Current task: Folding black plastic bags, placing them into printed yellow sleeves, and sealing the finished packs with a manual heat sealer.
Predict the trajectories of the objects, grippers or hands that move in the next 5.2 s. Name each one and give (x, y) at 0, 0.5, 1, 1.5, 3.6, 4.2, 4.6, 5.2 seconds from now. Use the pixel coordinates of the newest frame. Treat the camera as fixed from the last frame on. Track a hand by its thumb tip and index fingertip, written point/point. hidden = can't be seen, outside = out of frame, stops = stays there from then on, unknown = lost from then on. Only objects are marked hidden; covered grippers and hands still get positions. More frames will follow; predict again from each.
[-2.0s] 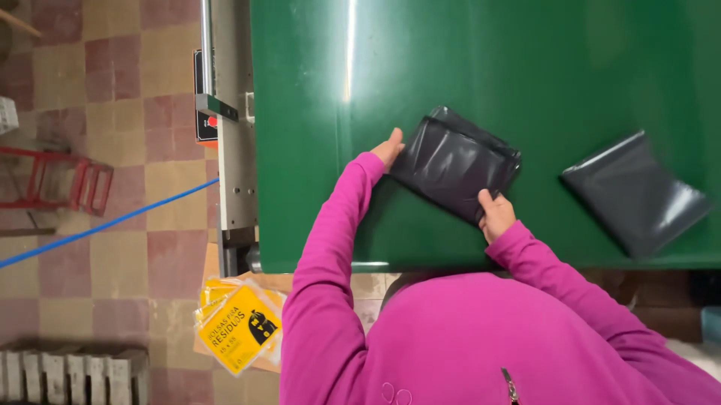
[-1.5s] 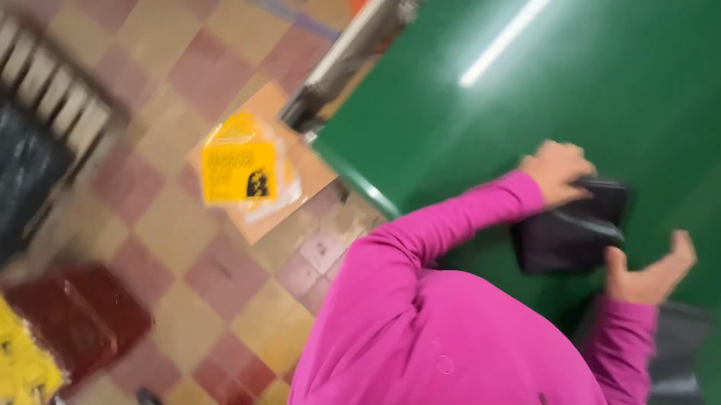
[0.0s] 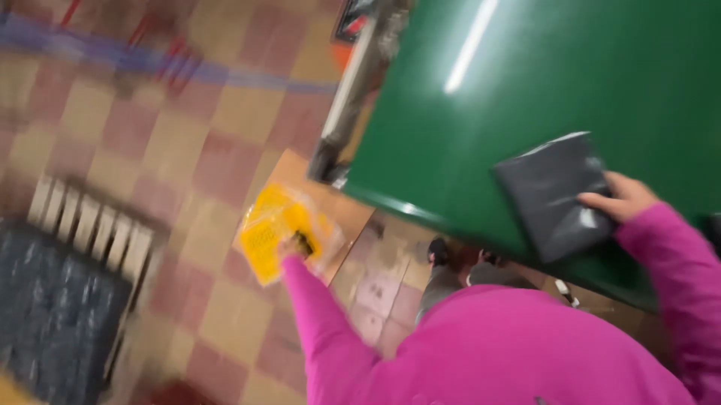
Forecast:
black plastic bag: (554, 196) (625, 243) (610, 216) (569, 222) hidden hidden hidden hidden
printed yellow sleeve: (276, 234) (569, 110) (564, 108) (577, 105) (478, 137) stops
printed yellow sleeve: hidden (313, 229) (313, 229) (313, 229) (272, 237) (268, 226) (426, 138) outside
left hand: (302, 231)/(296, 226) (567, 165)/(560, 155) (585, 157)/(577, 151) (575, 177)/(568, 167) (326, 223)/(308, 219) (293, 215)/(292, 220) (430, 179)/(424, 165) (675, 211)/(672, 199)
right hand: (587, 196)/(590, 184) (664, 247)/(650, 228) (640, 228)/(641, 210) (592, 195)/(601, 182) unknown

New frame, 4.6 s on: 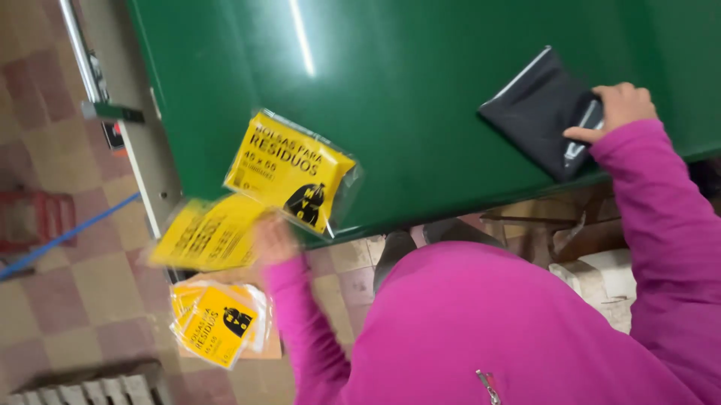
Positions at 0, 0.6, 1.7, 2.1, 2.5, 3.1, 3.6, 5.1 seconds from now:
black plastic bag: (543, 114) (583, 125) (484, 176) (484, 173) (502, 177) hidden hidden hidden
printed yellow sleeve: (290, 172) (290, 172) (290, 172) (290, 172) (290, 172) (290, 172) (290, 172) (293, 188)
printed yellow sleeve: (212, 234) (439, 75) (440, 64) (433, 70) (443, 72) (461, 139) (327, 108) (292, 172)
left hand: (282, 224)/(270, 216) (472, 129)/(464, 121) (492, 106)/(486, 98) (480, 118)/(471, 114) (469, 146)/(462, 136) (430, 208)/(429, 203) (270, 189)/(256, 185) (336, 199)/(286, 157)
right hand: (567, 135)/(605, 93) (602, 149)/(627, 132) (493, 197)/(500, 167) (494, 196)/(496, 161) (496, 171)/(501, 145) (515, 173)/(518, 177) (380, 59)/(387, 73) (328, 204)/(335, 198)

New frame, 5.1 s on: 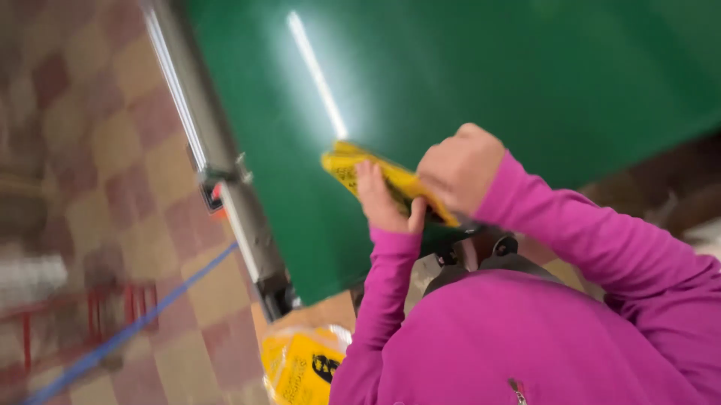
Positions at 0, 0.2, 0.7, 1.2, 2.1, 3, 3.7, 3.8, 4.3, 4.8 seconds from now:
printed yellow sleeve: (389, 186) (514, 227) outside outside outside outside outside outside outside outside
printed yellow sleeve: (383, 177) (496, 209) outside outside outside outside outside outside outside outside
left hand: (426, 193)/(378, 162) (515, 202)/(493, 165) outside outside outside outside outside outside outside outside
right hand: (432, 180)/(436, 175) (566, 234)/(577, 233) outside outside outside outside outside outside outside outside

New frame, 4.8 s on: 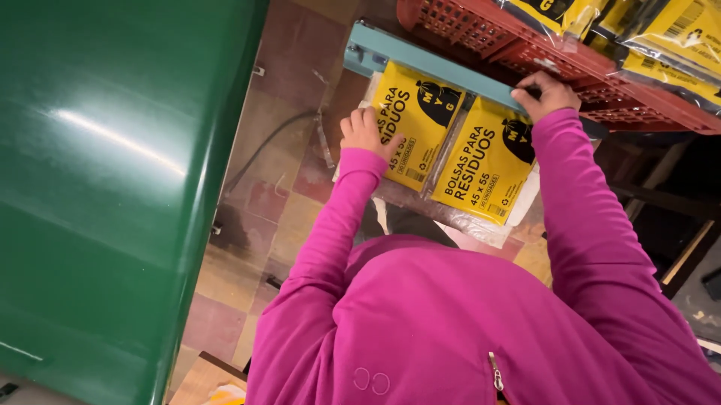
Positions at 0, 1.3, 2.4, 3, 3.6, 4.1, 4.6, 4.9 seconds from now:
printed yellow sleeve: (487, 161) (492, 164) (421, 163) outside outside hidden hidden hidden
printed yellow sleeve: (412, 126) (413, 125) (413, 153) outside outside hidden hidden hidden
teal manual heat sealer: (471, 82) (492, 83) stops
black plastic bag: hidden (112, 113) (112, 113) (112, 113) (112, 113) (112, 113) (69, 110) (41, 135)
left hand: (402, 138)/(376, 108) (398, 130)/(379, 117) (383, 149)/(381, 119) outside outside (332, 133)/(303, 92) (175, 226)/(160, 207) (103, 216)/(99, 203)
right hand: (512, 90)/(521, 87) (549, 129)/(541, 126) (430, 169)/(438, 157) outside outside outside (262, 72)/(274, 60) (173, 45)/(172, 31)

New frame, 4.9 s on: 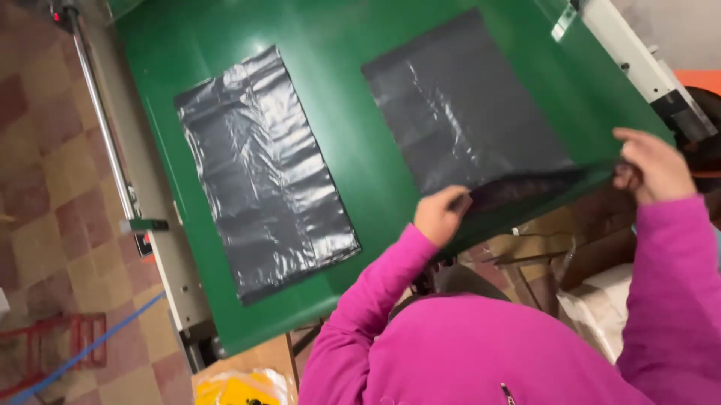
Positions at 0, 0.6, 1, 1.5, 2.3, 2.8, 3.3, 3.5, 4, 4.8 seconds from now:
black plastic bag: (467, 118) (455, 109) (450, 115) (472, 140) (504, 155) (509, 141) stops
black plastic bag: (266, 174) (266, 174) (266, 174) (266, 174) (266, 174) (272, 177) (278, 182) (319, 190) (318, 172) (338, 202)
left hand: (464, 199)/(464, 187) (404, 132)/(401, 133) (399, 125)/(395, 136) (392, 139)/(391, 146) (463, 140)/(463, 147) (318, 216)/(281, 197) (306, 291)/(273, 263) (290, 313)/(287, 295) (258, 211)/(259, 209) (267, 217)/(264, 218)
right hand: (620, 143)/(615, 133) (464, 30)/(467, 0) (459, 37)/(460, 24) (542, 146)/(532, 140) (534, 180)/(530, 185) (395, 203)/(391, 198) (340, 233)/(351, 233) (402, 237)/(416, 242) (316, 103)/(316, 88) (349, 174)/(330, 167)

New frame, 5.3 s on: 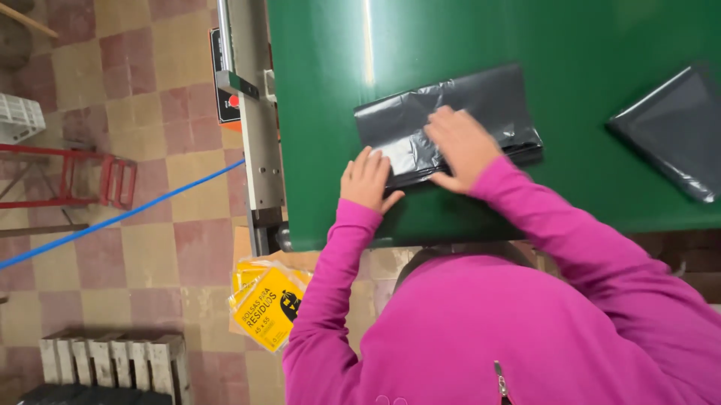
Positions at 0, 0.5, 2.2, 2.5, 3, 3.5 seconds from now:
printed yellow sleeve: (268, 309) (268, 309) (269, 315) (271, 258) (414, 124) (423, 126)
black plastic bag: (447, 127) (496, 149) hidden (512, 192) (539, 206) (481, 216)
left hand: (395, 184)/(377, 156) (454, 141)/(458, 161) (267, 313)/(274, 314) (306, 252)/(304, 247) (456, 164)/(448, 161) (474, 162)/(470, 154)
right hand: (437, 174)/(436, 133) (505, 203)/(493, 188) unknown

